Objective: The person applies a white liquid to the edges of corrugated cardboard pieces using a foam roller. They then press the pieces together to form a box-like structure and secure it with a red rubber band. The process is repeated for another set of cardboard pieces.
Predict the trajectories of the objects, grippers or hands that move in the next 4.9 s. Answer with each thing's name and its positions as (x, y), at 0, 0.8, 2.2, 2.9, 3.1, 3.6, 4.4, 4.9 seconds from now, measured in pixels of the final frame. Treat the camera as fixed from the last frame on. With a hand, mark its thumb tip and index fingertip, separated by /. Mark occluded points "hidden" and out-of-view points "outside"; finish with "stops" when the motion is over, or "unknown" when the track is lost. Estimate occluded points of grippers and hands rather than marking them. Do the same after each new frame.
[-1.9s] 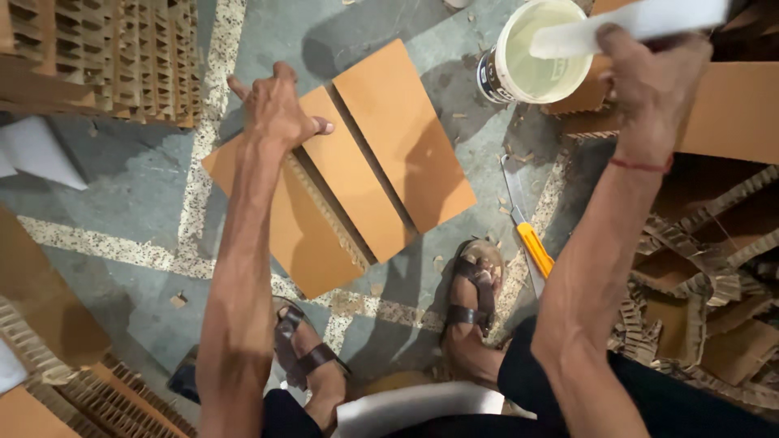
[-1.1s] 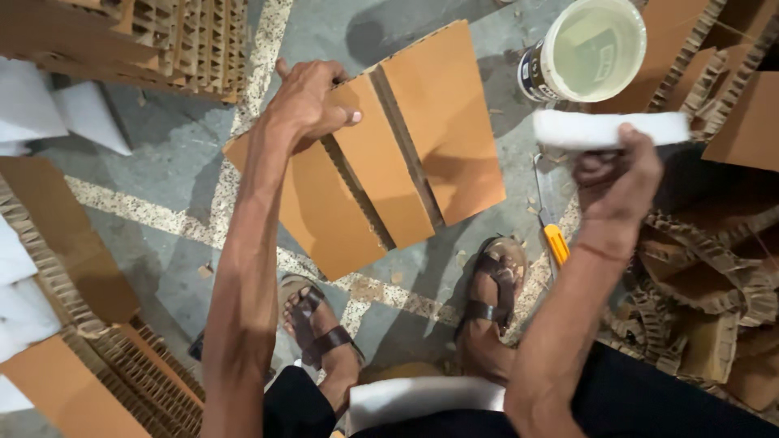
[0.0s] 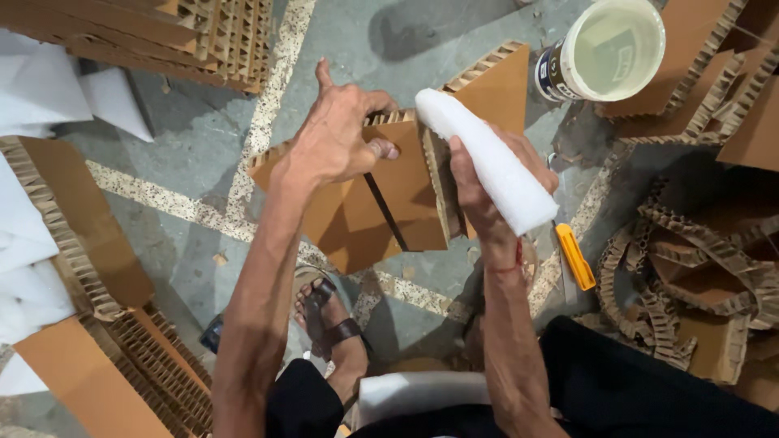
white foam applicator strip: (487, 161) (485, 176) (469, 204) (484, 218) (489, 194) (472, 206) stops
left hand: (394, 153)/(395, 115) (404, 157)/(401, 113) (392, 155)/(385, 120) (381, 152)/(384, 116) (381, 150)/(382, 107) (376, 148)/(382, 110) (375, 145)/(380, 106) (376, 139)/(378, 98)
right hand: (458, 139)/(480, 129) (460, 165)/(476, 146) (445, 203)/(450, 180) (457, 217)/(462, 204) (459, 187)/(469, 171) (458, 204)/(464, 191) (454, 223)/(461, 212) (449, 214)/(458, 200)

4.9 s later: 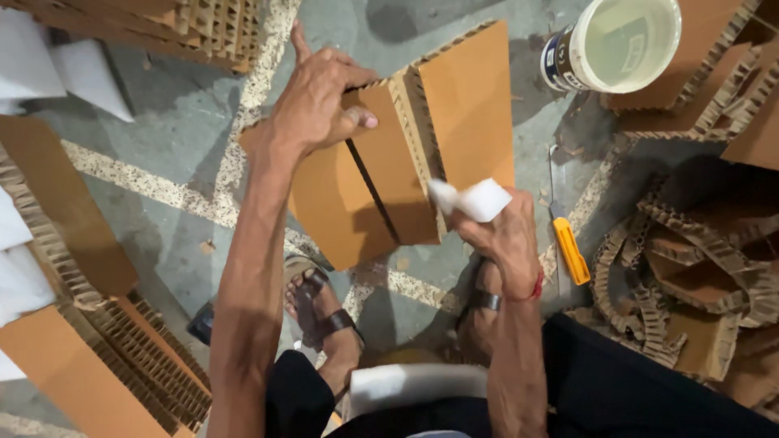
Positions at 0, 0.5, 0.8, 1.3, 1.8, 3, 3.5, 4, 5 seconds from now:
grooved three-panel brown cardboard piece: (387, 156) (386, 154) (386, 152) (388, 154) (410, 117) (412, 113) (408, 121) (409, 118) (418, 114)
white foam applicator strip: (470, 200) (469, 193) (471, 201) (471, 170) (511, 179) (538, 166) (718, 91) (644, 11) (644, 82)
left hand: (372, 124)/(374, 82) (374, 121)/(373, 77) (373, 122)/(372, 80) (376, 116)/(372, 75) (406, 38)/outside (412, 193)/(418, 182) (410, 201)/(422, 184) (406, 199)/(421, 182) (415, 189)/(440, 173)
right hand: (447, 204)/(456, 189) (444, 197)/(456, 186) (455, 207)/(461, 194) (447, 175)/(454, 159) (487, 184)/(491, 175) (527, 169)/(513, 161) (663, 94)/(700, 71) (611, 38)/(647, 18) (631, 89)/(626, 89)

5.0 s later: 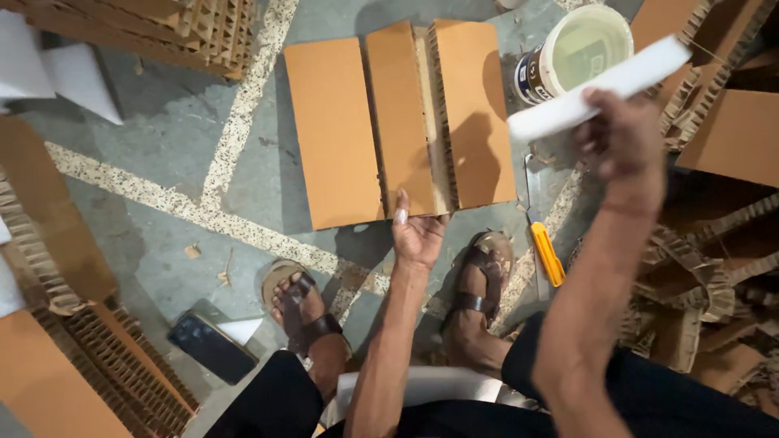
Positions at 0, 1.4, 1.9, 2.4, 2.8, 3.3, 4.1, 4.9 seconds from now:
grooved three-panel brown cardboard piece: (399, 122) (394, 114) (394, 118) (390, 115) (389, 109) stops
white foam applicator strip: (599, 89) (495, 172) (488, 171) (460, 108) (481, 183) (501, 168) (511, 187) (497, 166)
right hand: (588, 95)/(585, 96) (466, 190)/(479, 164) (459, 186)/(472, 163) (436, 117)/(454, 106) (447, 197)/(462, 176) (474, 188)/(489, 166) (483, 201)/(500, 171) (467, 179)/(480, 166)

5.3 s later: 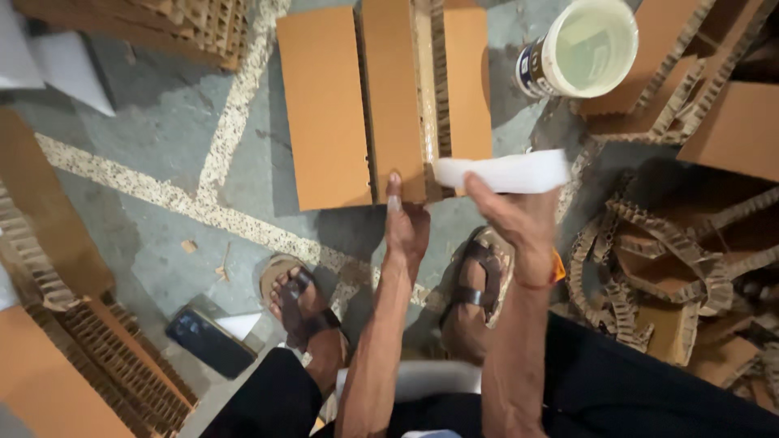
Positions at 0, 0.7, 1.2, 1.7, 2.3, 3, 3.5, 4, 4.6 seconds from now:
grooved three-panel brown cardboard piece: (389, 101) (391, 116) (391, 116) (423, 96) stops
white foam applicator strip: (502, 173) (655, 64) (640, 25) (689, 47) (523, 171) (498, 194) (497, 188) (489, 110) outside
left hand: (390, 179)/(409, 164) (416, 197)/(406, 202) (353, 168)/(299, 152) (381, 186)/(351, 123) (366, 172)/(353, 123) (366, 173)/(353, 122) (368, 170)/(354, 123) (371, 175)/(354, 126) (377, 172)/(357, 120)
right hand: (466, 187)/(477, 170) (620, 62)/(672, 45) (612, 50)/(630, 35) (668, 51)/(669, 59) (501, 169)/(515, 165) (475, 185)/(485, 190) (473, 176)/(487, 179) (467, 99)/(477, 94) outside

